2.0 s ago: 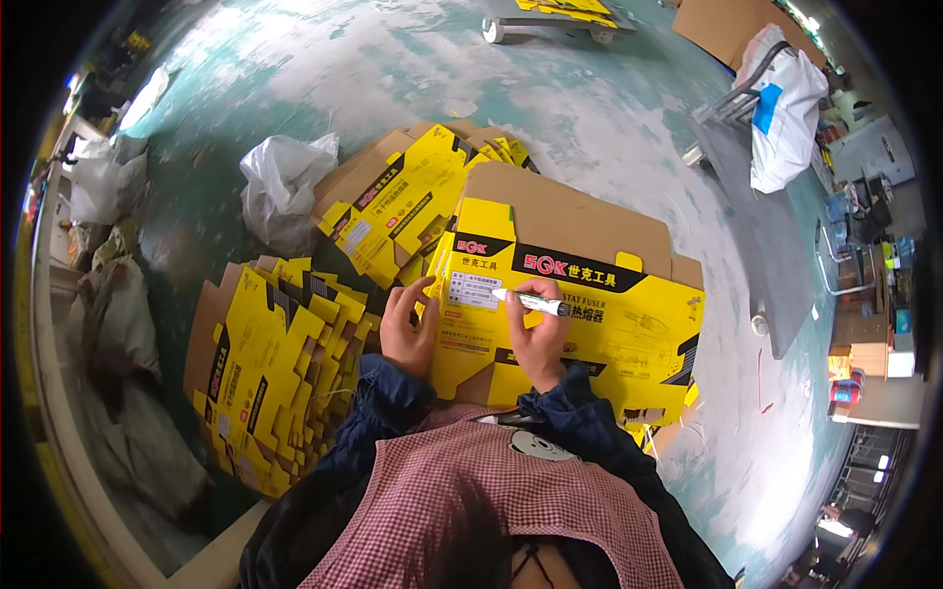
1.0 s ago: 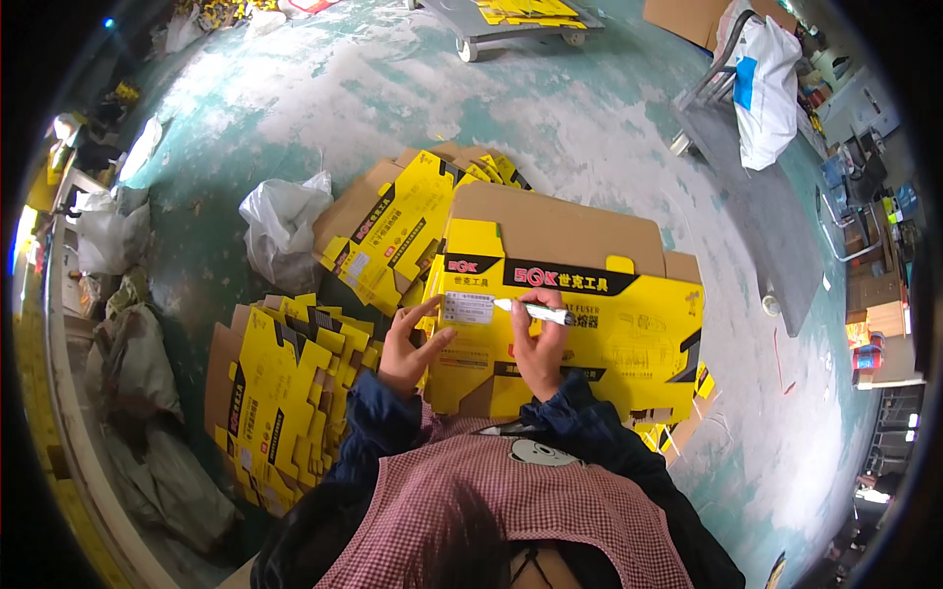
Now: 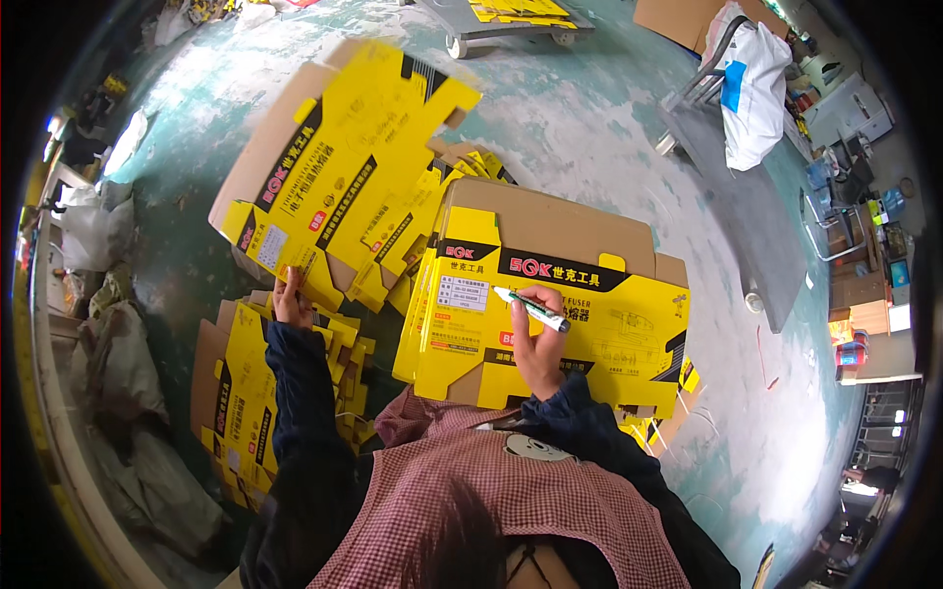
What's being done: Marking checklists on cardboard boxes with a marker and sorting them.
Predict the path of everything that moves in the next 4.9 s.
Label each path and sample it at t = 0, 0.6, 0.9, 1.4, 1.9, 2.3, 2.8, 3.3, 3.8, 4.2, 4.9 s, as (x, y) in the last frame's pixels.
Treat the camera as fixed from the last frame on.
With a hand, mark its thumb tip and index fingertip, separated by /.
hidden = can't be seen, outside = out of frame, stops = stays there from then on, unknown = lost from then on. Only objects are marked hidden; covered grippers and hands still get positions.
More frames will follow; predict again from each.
white marker pen: (533, 309) (517, 307) (533, 307) (535, 314) (545, 297) (509, 295) (534, 298) (546, 302) (553, 309) (556, 340) (525, 299)
flat yellow cardboard box: (348, 177) (366, 239) (366, 239) (366, 239) hidden hidden hidden hidden hidden hidden hidden
flat yellow cardboard box: (557, 300) (557, 300) (557, 300) (547, 300) (396, 201) (348, 232) (367, 235) (367, 235) (367, 235) (367, 235) hidden
flat yellow cardboard box: hidden hidden hidden hidden (532, 310) (532, 310) (532, 310) (532, 310) (557, 315) (563, 292) (336, 218)
left hand: (291, 270)/(295, 261) (379, 303)/(373, 284) (425, 318)/(424, 299) (427, 312)/(426, 299) (299, 283)/(312, 279) (288, 288)/(280, 289) (431, 312)/(431, 298) (445, 326)/(446, 308) (434, 310)/(432, 296) (427, 325)/(439, 319) (264, 278)/(255, 273)
right hand: (516, 304)/(527, 296) (499, 306)/(510, 299) (519, 303)/(526, 297) (521, 311)/(524, 307) (532, 302)/(546, 285) (496, 291)/(507, 290) (514, 295)/(526, 295) (538, 296)/(542, 297) (550, 302)/(552, 305) (546, 337)/(557, 324) (515, 296)/(521, 289)

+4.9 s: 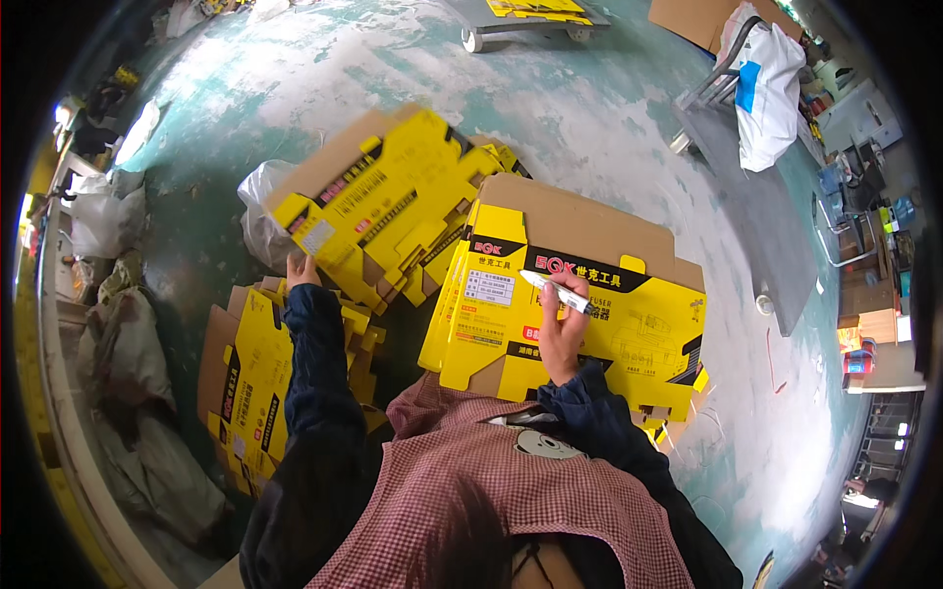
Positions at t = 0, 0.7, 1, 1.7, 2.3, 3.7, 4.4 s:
white marker pen: (558, 293) (558, 301) (566, 301) (572, 305) (577, 305) (587, 308) (561, 302)
flat yellow cardboard box: (380, 203) (429, 227) (429, 227) (429, 227) (429, 227) hidden hidden
flat yellow cardboard box: (578, 299) (578, 299) (578, 299) (578, 299) (596, 305) (505, 211) (429, 221)
left hand: (304, 254)/(296, 249) (463, 305)/(465, 282) (461, 303)/(468, 281) (473, 315)/(471, 286) (479, 315)/(469, 284) (372, 265)/(359, 236) (402, 277)/(404, 259)
right hand: (549, 290)/(555, 283) (542, 294)/(551, 294) (556, 294)/(562, 294) (563, 299)/(567, 298) (570, 298)/(572, 297) (581, 306)/(590, 294) (549, 295)/(557, 297)

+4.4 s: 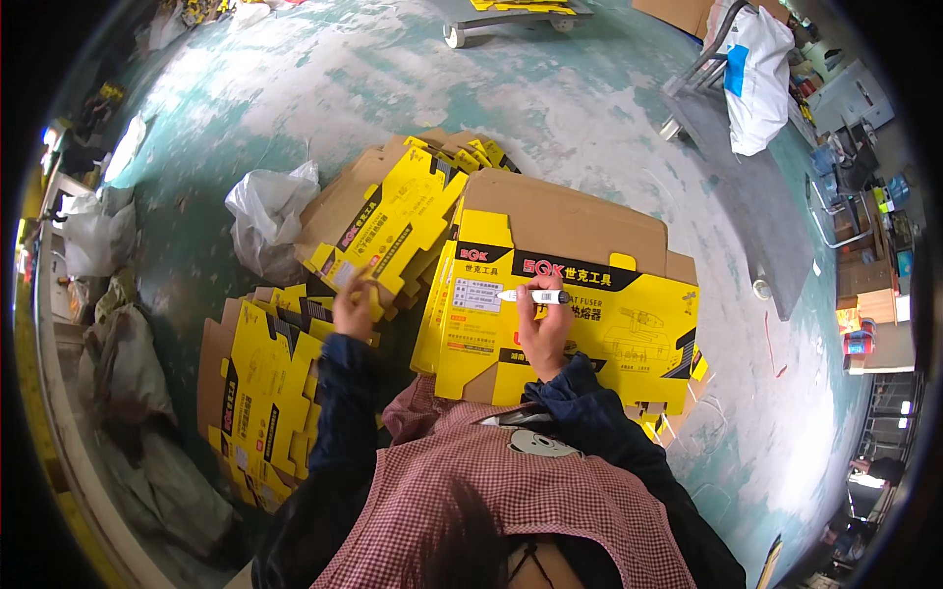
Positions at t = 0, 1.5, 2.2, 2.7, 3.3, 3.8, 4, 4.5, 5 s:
white marker pen: (533, 296) (553, 288) (531, 293) (540, 300) (578, 306) (541, 289) (536, 283) (536, 281) (567, 300)
flat yellow cardboard box: (569, 297) (346, 189) (378, 227) (378, 227) hidden hidden hidden hidden hidden
flat yellow cardboard box: hidden (564, 297) (564, 297) (577, 301) (457, 187) (362, 227) (376, 235) stops
flat yellow cardboard box: hidden hidden hidden hidden (581, 306) (581, 306) (581, 306) (581, 306) (546, 262)
left hand: (366, 286)/(365, 267) (281, 257)/(271, 245) (426, 306)/(431, 291) (445, 287)/(438, 263) (320, 273)/(322, 256) (311, 283)/(301, 272) (383, 296)/(390, 288) (427, 310)/(434, 294) (402, 294)/(417, 290)
right hand: (520, 290)/(529, 292) (537, 289)/(546, 276) (514, 292)/(524, 291) (527, 303)/(531, 300) (561, 307)/(569, 297) (525, 286)/(533, 281) (523, 281)/(532, 278) (523, 280)/(531, 277) (553, 298)/(561, 287)

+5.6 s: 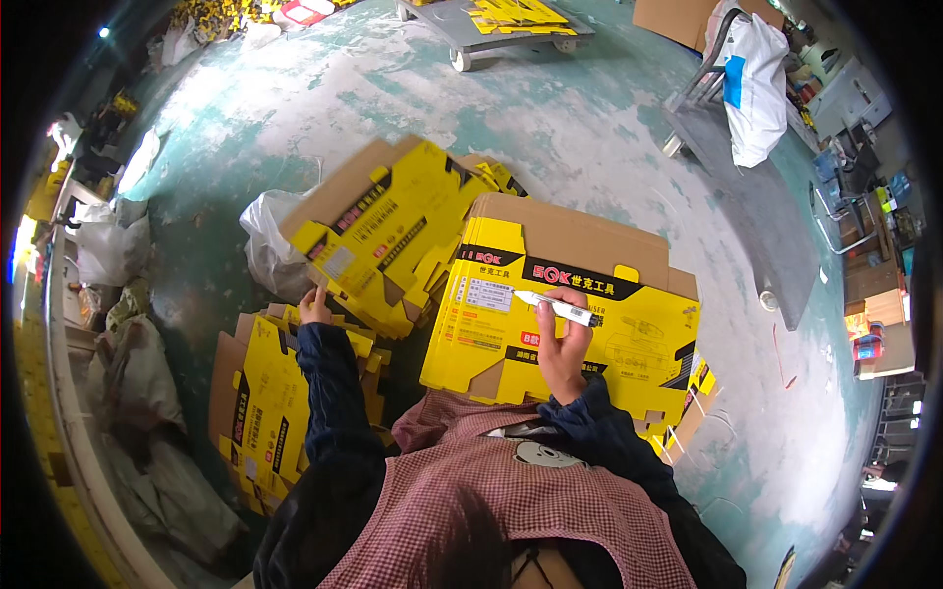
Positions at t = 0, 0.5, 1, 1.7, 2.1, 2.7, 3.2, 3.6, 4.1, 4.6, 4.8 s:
white marker pen: (557, 306) (540, 305) (560, 311) (599, 312) (584, 317) (548, 310) (540, 308) (559, 325) (566, 329) (537, 306) (530, 305)
flat yellow cardboard box: (386, 233) (402, 245) (402, 245) (402, 245) hidden hidden hidden hidden hidden hidden hidden
flat yellow cardboard box: (569, 308) (569, 308) (587, 321) (588, 320) (454, 197) (406, 249) (406, 249) (406, 249) (406, 249) hidden hidden
flat yellow cardboard box: hidden hidden hidden hidden (572, 314) (572, 314) (572, 314) (564, 316) (364, 161) (400, 248) (400, 248)
left hand: (320, 283)/(323, 284) (436, 325)/(446, 312) (472, 314)/(474, 319) (495, 316)/(496, 317) (345, 263)/(332, 244) (403, 295)/(403, 286) (463, 334)/(447, 310) (464, 332)/(468, 330) (312, 261)/(320, 251) (394, 306)/(395, 293) (424, 331)/(433, 309)
right hand: (543, 306)/(551, 299) (527, 304)/(535, 300) (550, 310)/(555, 306) (597, 309)/(598, 304) (575, 315)/(581, 305) (536, 311)/(543, 306) (527, 307)/(534, 302) (546, 324)/(552, 317) (552, 330)/(564, 317) (526, 306)/(533, 301) (520, 305)/(527, 302)

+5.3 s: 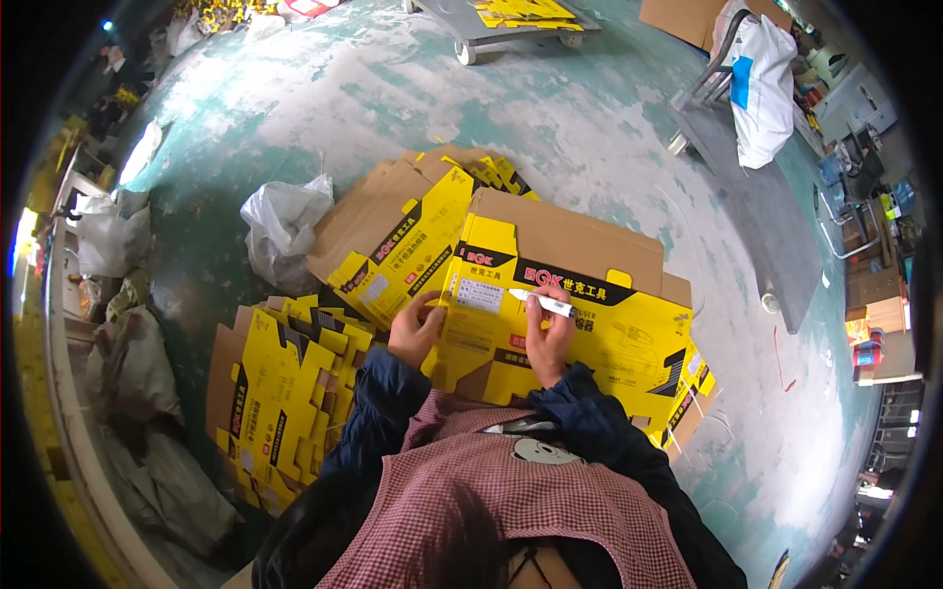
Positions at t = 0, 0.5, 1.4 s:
white marker pen: (542, 302) (562, 319) (540, 303)
flat yellow cardboard box: (563, 311) (569, 302) (406, 244)
left hand: (436, 310)/(434, 292) (448, 333)/(459, 327) (415, 301)/(412, 283)
right hand: (530, 300)/(535, 298) (549, 319)/(556, 310) (529, 305)/(535, 302)

